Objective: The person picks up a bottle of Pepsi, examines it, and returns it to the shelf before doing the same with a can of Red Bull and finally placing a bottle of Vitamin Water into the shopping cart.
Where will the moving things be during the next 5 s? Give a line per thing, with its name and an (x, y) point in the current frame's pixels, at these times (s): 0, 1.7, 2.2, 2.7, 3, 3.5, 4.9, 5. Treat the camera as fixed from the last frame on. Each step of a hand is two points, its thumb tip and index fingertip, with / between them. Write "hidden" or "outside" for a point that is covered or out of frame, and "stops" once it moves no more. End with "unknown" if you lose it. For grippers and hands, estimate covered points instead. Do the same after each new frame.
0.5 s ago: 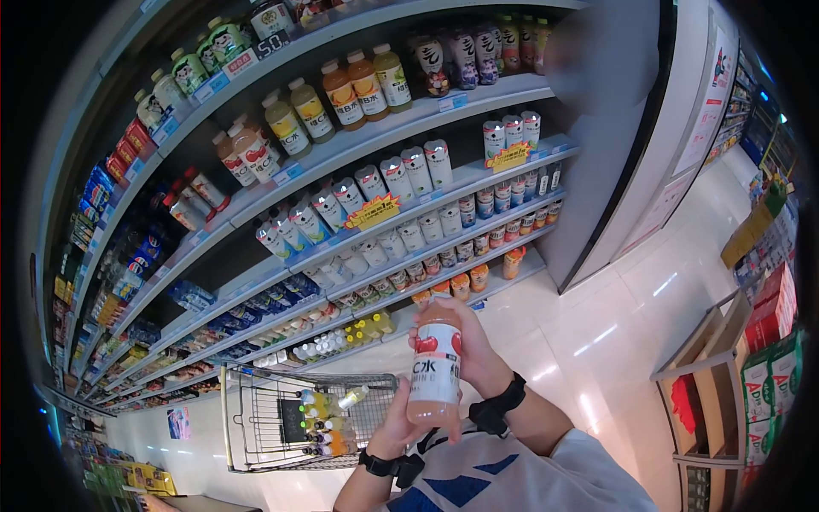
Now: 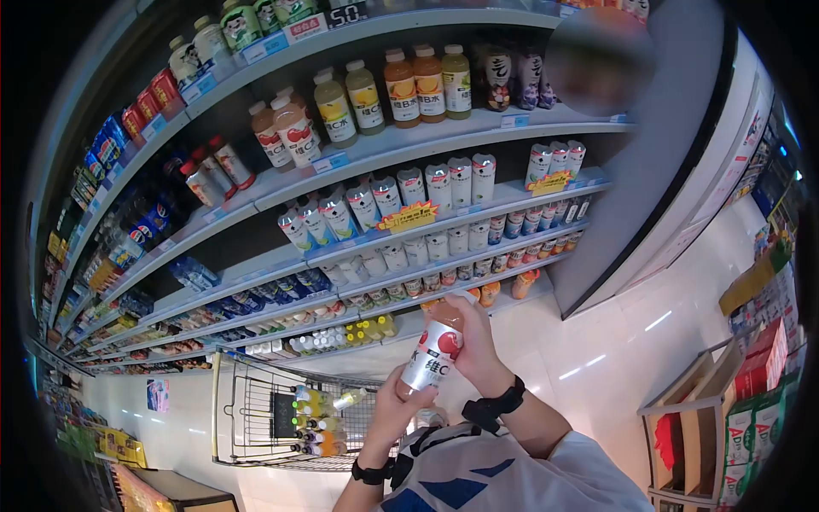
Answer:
pink vitamin water bottle: (433, 352) hidden hidden (267, 142) (270, 144) (270, 144) hidden hidden
metal shopping cart: (301, 412) (301, 412) (301, 412) (301, 412) (274, 408) (275, 413) (298, 414) (293, 415)

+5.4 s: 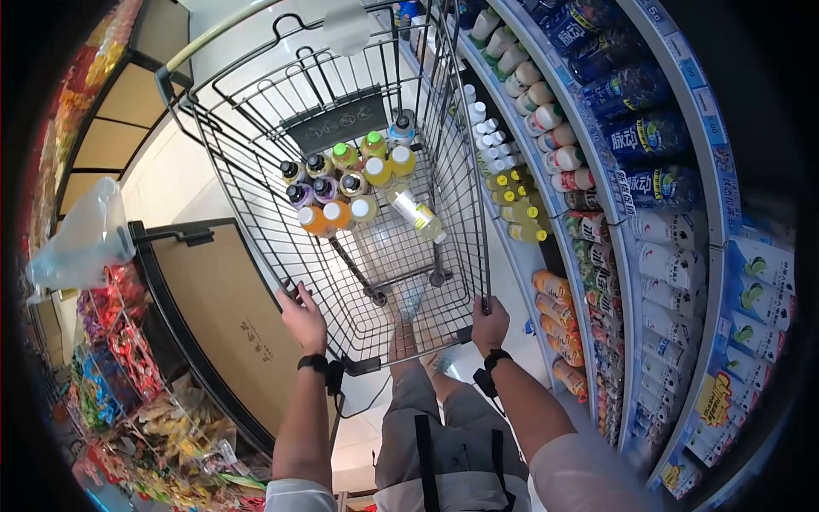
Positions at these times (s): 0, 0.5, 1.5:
metal shopping cart: (358, 198) (414, 326) (440, 374)
left hand: (301, 287)/(292, 287) (306, 292)/(298, 292) (324, 316)/(316, 316)
right hand: (477, 297)/(481, 309) (484, 299)/(485, 310) (496, 321)/(496, 330)

